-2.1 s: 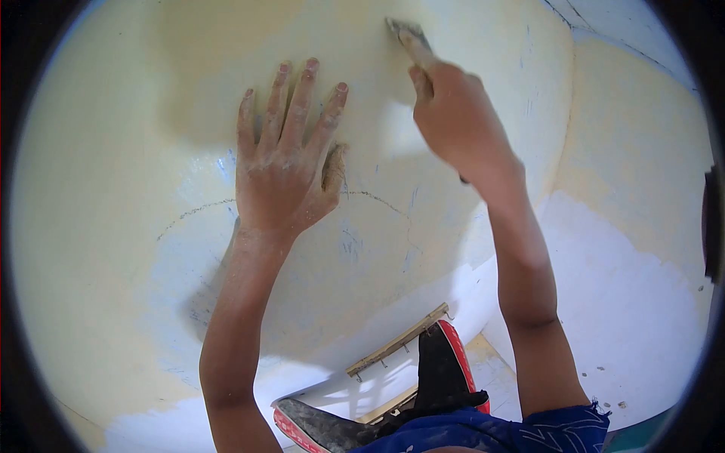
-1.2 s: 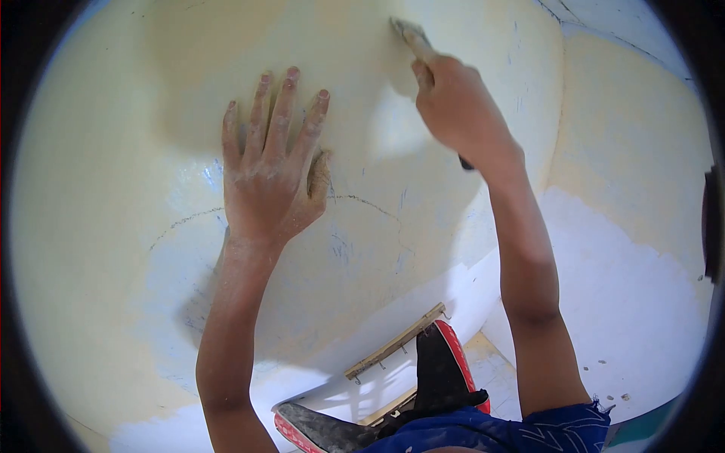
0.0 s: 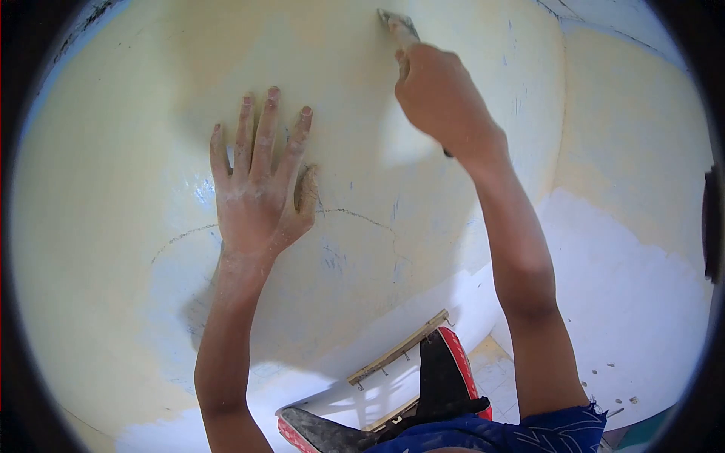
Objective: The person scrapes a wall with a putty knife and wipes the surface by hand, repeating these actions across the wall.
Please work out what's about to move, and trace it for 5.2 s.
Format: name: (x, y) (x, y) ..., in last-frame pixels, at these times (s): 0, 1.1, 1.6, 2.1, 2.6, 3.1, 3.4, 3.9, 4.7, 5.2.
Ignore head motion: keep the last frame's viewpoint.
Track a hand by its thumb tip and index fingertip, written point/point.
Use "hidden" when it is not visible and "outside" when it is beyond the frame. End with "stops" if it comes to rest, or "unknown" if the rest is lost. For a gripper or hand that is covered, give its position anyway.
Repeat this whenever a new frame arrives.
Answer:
metal putty knife with black handle: (417, 50) (421, 66) (424, 62) (428, 76) (426, 102) (381, 101) (375, 106) (371, 108) (347, 61) (345, 62)
right hand: (408, 64)/(406, 66) (418, 96)/(407, 67) (426, 100)/(423, 101) (426, 106)/(423, 107) (428, 131)/(417, 93) (384, 133)/(363, 76) (376, 135)/(363, 99) (370, 147)/(357, 95) (351, 113)/(337, 58) (334, 94)/(337, 66)

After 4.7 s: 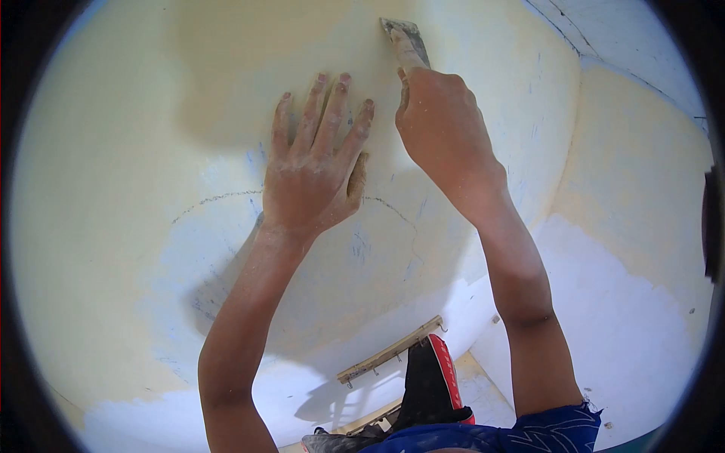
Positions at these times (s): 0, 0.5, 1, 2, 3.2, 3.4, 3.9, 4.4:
metal putty knife with black handle: (421, 63) (421, 64) (416, 83) (414, 72) (426, 129) (424, 129) (432, 143) (438, 81)
left hand: (352, 154)/(372, 104) (351, 158)/(373, 106) (353, 157)/(368, 110) (354, 152)/(366, 111) (350, 154)/(365, 115) (347, 155)/(361, 123) (420, 121)/(417, 150) (412, 54)/(411, 92)
right hand: (417, 110)/(409, 58) (408, 90)/(409, 66) (409, 111)/(405, 76) (406, 113)/(401, 58) (427, 149)/(412, 106) (428, 148)/(413, 111) (429, 167)/(439, 143) (451, 97)/(436, 105)

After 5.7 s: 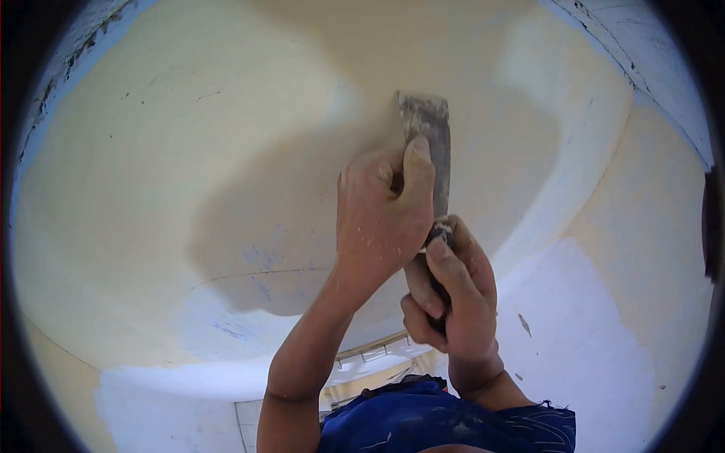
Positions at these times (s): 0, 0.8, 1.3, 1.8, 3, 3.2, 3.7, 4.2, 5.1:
metal putty knife with black handle: (437, 202) (450, 189) (455, 198) (464, 184) (445, 198) (461, 163) (464, 152) (472, 159) (461, 185)
left hand: (417, 139)/(405, 196) (430, 124)/(413, 179) (437, 130)/(417, 182) (444, 118)/(424, 170) (422, 130)/(410, 188) (431, 93)/(416, 154) (433, 86)/(417, 142) (443, 86)/(430, 140) (436, 106)/(419, 161)
right hand: (441, 233)/(422, 241) (456, 216)/(437, 231) (458, 220)/(442, 236) (471, 207)/(449, 224) (448, 224)/(429, 238) (462, 191)/(443, 212) (466, 179)/(439, 192) (476, 172)/(461, 202) (456, 203)/(447, 229)

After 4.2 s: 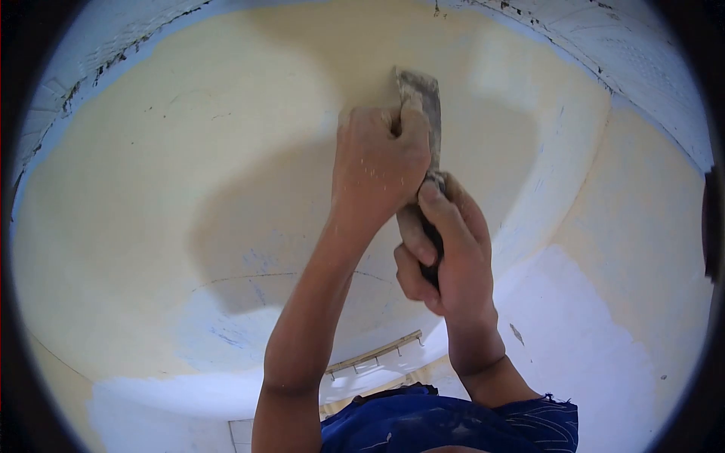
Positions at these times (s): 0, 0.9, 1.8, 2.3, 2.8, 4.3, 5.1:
metal putty knife with black handle: (433, 165) (426, 188) (419, 175) (413, 191) (410, 190) (399, 210) (391, 216)
left hand: (409, 108)/(400, 153) (404, 125)/(393, 171) (396, 112)/(386, 164) (389, 127)/(380, 176) (385, 130)/(380, 180) (383, 157)/(370, 202) (371, 161)/(363, 208)
right hand: (434, 175)/(423, 199) (421, 201)/(415, 224) (416, 190)/(407, 215) (409, 206)/(391, 222) (404, 212)/(390, 226) (393, 233)/(379, 244) (385, 239)/(379, 252)

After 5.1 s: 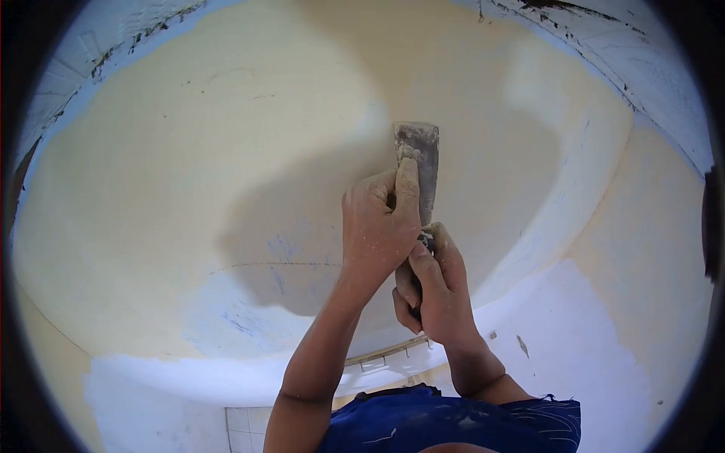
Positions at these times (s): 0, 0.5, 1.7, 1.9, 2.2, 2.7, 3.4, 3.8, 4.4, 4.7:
metal putty knife with black handle: (425, 213) (422, 212) (429, 202) (433, 178) (422, 200) (421, 198) (428, 185) (434, 178) (455, 214) (483, 262)
left hand: (409, 158)/(396, 204) (405, 154)/(392, 198) (411, 141)/(400, 191) (410, 125)/(404, 177) (403, 142)/(397, 190) (399, 138)/(393, 189) (410, 126)/(400, 176) (417, 122)/(402, 174) (416, 164)/(394, 178) (381, 163)/(402, 94)
right hand: (417, 235)/(410, 248) (415, 233)/(408, 247) (424, 220)/(416, 234) (426, 209)/(424, 226) (417, 223)/(413, 240) (412, 224)/(412, 243) (426, 203)/(413, 221) (430, 201)/(422, 222) (454, 242)/(445, 251) (458, 281)/(452, 291)

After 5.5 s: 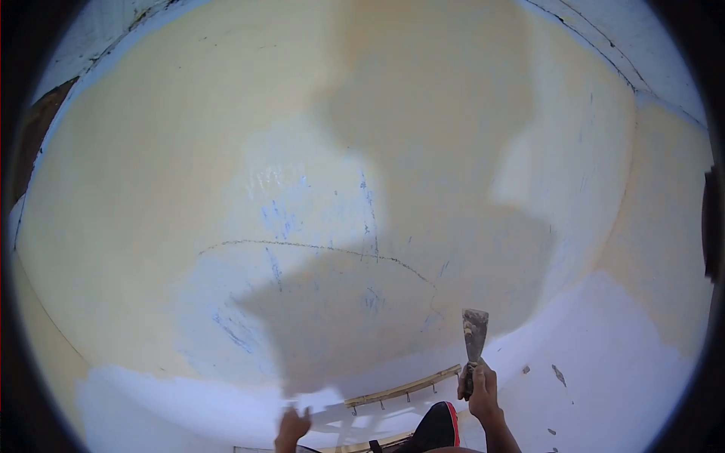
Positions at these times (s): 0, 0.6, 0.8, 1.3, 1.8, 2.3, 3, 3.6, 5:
metal putty knife with black handle: (473, 353) (369, 380) (370, 385) (376, 379) (354, 398) (376, 371) (364, 376) (306, 397) (240, 340)
left hand: (308, 418)/(295, 413) (340, 421)/(349, 424) (349, 418)/(352, 422) (345, 421)/(350, 420) (353, 421)/(353, 415) (284, 348)/(252, 319) (237, 330)/(206, 311) (279, 393)/(292, 385) (221, 293)/(241, 314)
right hand: (482, 362)/(464, 378) (366, 400)/(379, 393) (371, 402)/(382, 395) (386, 388)/(381, 389) (361, 419)/(369, 408) (377, 391)/(381, 384) (370, 392)/(363, 387) (312, 411)/(313, 404) (243, 370)/(251, 388)

